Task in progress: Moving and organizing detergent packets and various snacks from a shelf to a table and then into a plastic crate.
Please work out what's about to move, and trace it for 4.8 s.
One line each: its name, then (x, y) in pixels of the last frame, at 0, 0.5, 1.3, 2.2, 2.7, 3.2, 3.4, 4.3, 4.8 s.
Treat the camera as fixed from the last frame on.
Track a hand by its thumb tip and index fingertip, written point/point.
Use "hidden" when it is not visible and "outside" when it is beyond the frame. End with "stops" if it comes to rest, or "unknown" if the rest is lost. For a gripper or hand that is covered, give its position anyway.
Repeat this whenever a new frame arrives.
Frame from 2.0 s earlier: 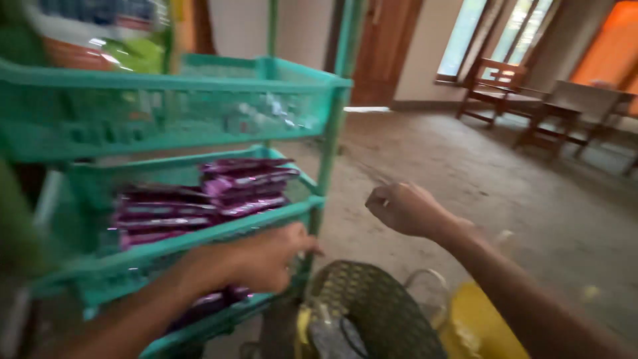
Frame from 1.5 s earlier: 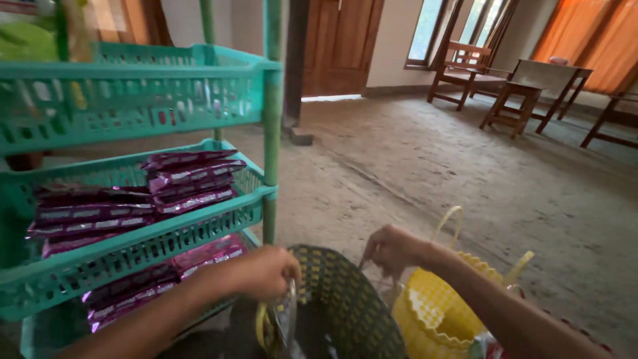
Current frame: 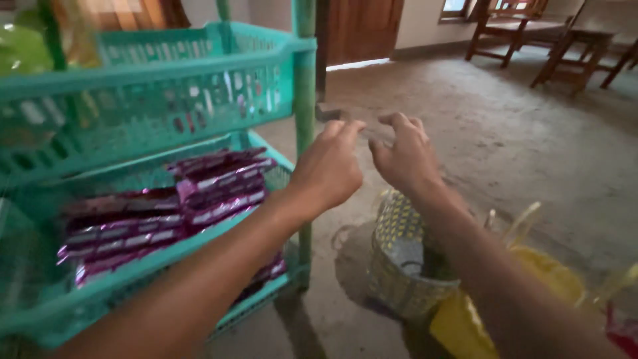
left hand: (348, 157)/(362, 125) (319, 28)/outside unknown
right hand: (376, 141)/(387, 117) outside unknown

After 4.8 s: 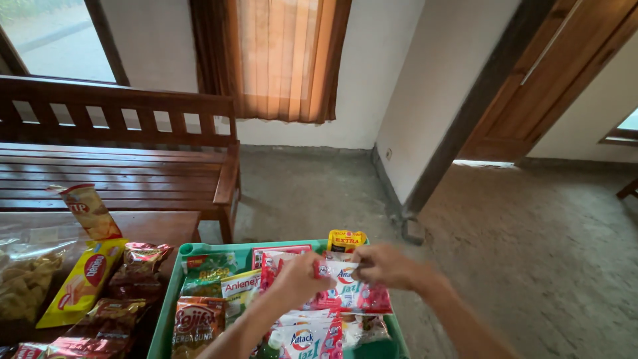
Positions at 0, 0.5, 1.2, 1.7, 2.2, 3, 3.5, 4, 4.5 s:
small green bottle with white cap: (235, 329) (235, 329) (235, 329) (235, 329) (236, 333) (238, 339) (239, 346) (240, 348) outside
left hand: (335, 290)/(326, 272) (332, 296)/(329, 268) (270, 271)/(267, 271) (241, 302)/(241, 298) (244, 321)/(242, 313) outside/(243, 334) (239, 356)/(248, 336) (232, 356)/(253, 330) (208, 356)/(230, 326)
right hand: (356, 276)/(356, 270) (359, 277)/(358, 271) (310, 284)/(308, 279) (291, 342)/(294, 321) (289, 333)/(295, 320) outside/(268, 348) outside/(265, 351) outside/(252, 355) (235, 348)/(240, 335)

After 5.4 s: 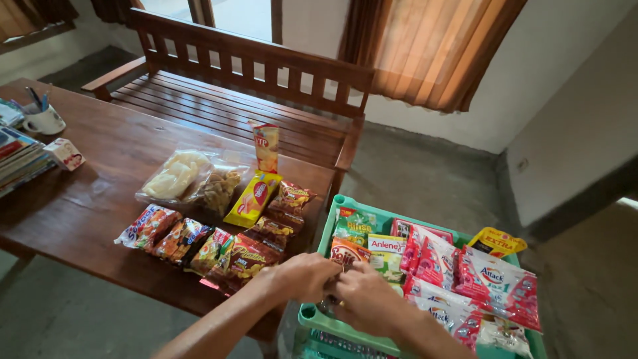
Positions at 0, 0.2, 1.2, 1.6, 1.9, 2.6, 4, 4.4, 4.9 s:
orange Sajiku seasoning packet: (346, 261) (349, 260) (357, 257) (355, 254) (349, 272) (351, 246) stops
yellow-lidded jar: (357, 309) (357, 309) (357, 309) (357, 309) (357, 309) (361, 301) (342, 301) stops
yellow-lidded jar: (385, 312) (385, 312) (385, 312) (385, 312) (385, 312) (382, 309) (363, 306) stops
small green bottle with white cap: (407, 316) (407, 316) (407, 316) (407, 316) (407, 316) (407, 316) (407, 316) (404, 308) (392, 309)
left hand: (325, 291)/(326, 284) (332, 287)/(335, 274) (351, 254)/(353, 241) (350, 255)/(359, 228) (353, 248)/(354, 243) (355, 328)/(357, 295) (383, 301)/(381, 283) (386, 299)/(396, 263) (383, 292)/(387, 285)
right hand: (332, 310)/(328, 295) (330, 320)/(326, 297) (331, 304)/(330, 296) (328, 317)/(323, 289) (379, 284)/(368, 272) (385, 335)/(373, 303) (395, 296)/(393, 286) (401, 317)/(405, 291) (387, 325)/(395, 300)

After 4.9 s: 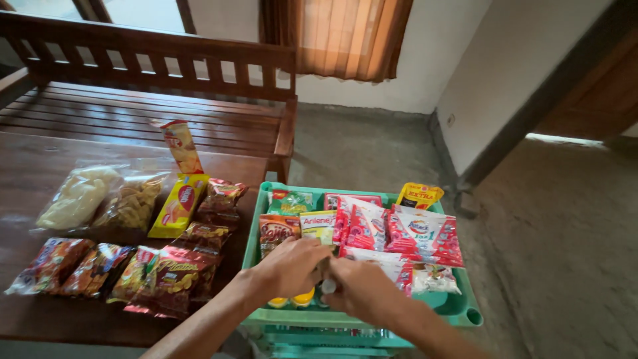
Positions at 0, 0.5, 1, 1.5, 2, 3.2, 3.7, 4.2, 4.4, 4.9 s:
pink Attack detergent packet: (381, 271) (381, 271) (383, 283) (394, 276) (390, 249) (374, 284) stops
pink Attack detergent packet: (361, 225) (361, 225) (361, 225) (361, 225) hidden (374, 226) (366, 231) (362, 236) (361, 235) (362, 230)
left hand: (318, 273)/(322, 265) (351, 247)/(364, 224) (379, 284)/(377, 255) (388, 265)/(386, 259) (385, 234)/(388, 224) (369, 241)/(366, 215) (351, 230)/(363, 205) (341, 238)/(354, 212) (340, 238)/(354, 218) (341, 237)/(350, 214)
right hand: (326, 304)/(331, 278) (395, 253)/(394, 241) (393, 290)/(391, 261) (409, 271)/(413, 263) (409, 237)/(416, 237) (402, 236)/(404, 218) (380, 246)/(376, 208) (377, 236)/(377, 227) (371, 236)/(375, 218) (370, 238)/(377, 220)

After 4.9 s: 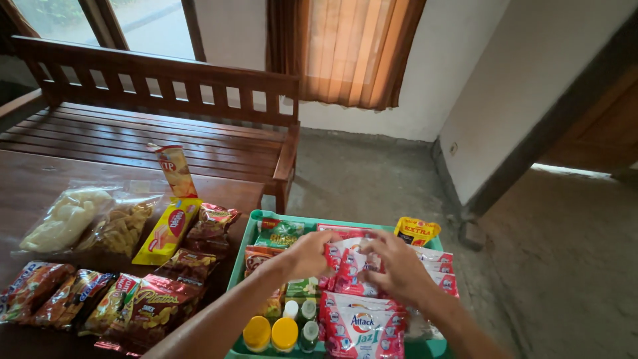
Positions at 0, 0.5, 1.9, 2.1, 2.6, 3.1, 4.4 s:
pink Attack detergent packet: (438, 279) (438, 279) (438, 279) (438, 279) (438, 279) (442, 300) (395, 282)
pink Attack detergent packet: (353, 265) (349, 267) (347, 267) (350, 271) (362, 273) (380, 268) (356, 272)
left hand: (331, 272)/(341, 247) (333, 262)/(344, 236) (324, 262)/(324, 253) (329, 267)/(329, 258) (353, 275)/(351, 251) (379, 280)/(382, 241) (303, 247)/(303, 235)
right hand: (361, 275)/(368, 255) (350, 276)/(363, 267) (348, 271)/(356, 259) (350, 272)/(352, 243) (364, 268)/(364, 250) (432, 299)/(421, 265) (351, 250)/(351, 242)

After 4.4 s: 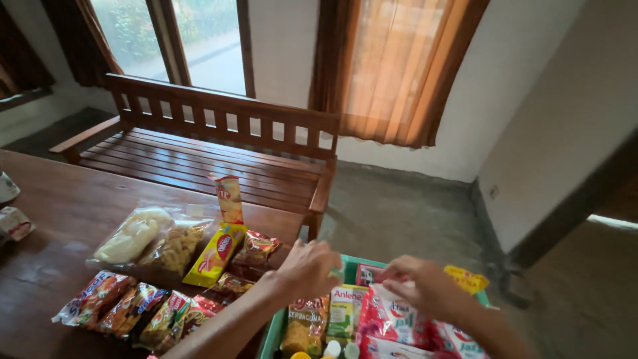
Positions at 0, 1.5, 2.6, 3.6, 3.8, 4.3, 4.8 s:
Anlene milk sachet: (346, 309) (356, 257) (331, 246) (316, 276) stops
left hand: (339, 281)/(338, 268) (305, 278)/(311, 256) (318, 262)/(312, 218) (308, 302)/(311, 293) (307, 295)/(310, 286) (308, 293)/(307, 264) (303, 295)/(309, 278)
right hand: (386, 289)/(385, 281) (359, 238)/(363, 236) (334, 250)/(333, 242) (318, 283)/(317, 272) (318, 279)/(317, 270) (330, 255)/(333, 250) (323, 329)/(323, 323)

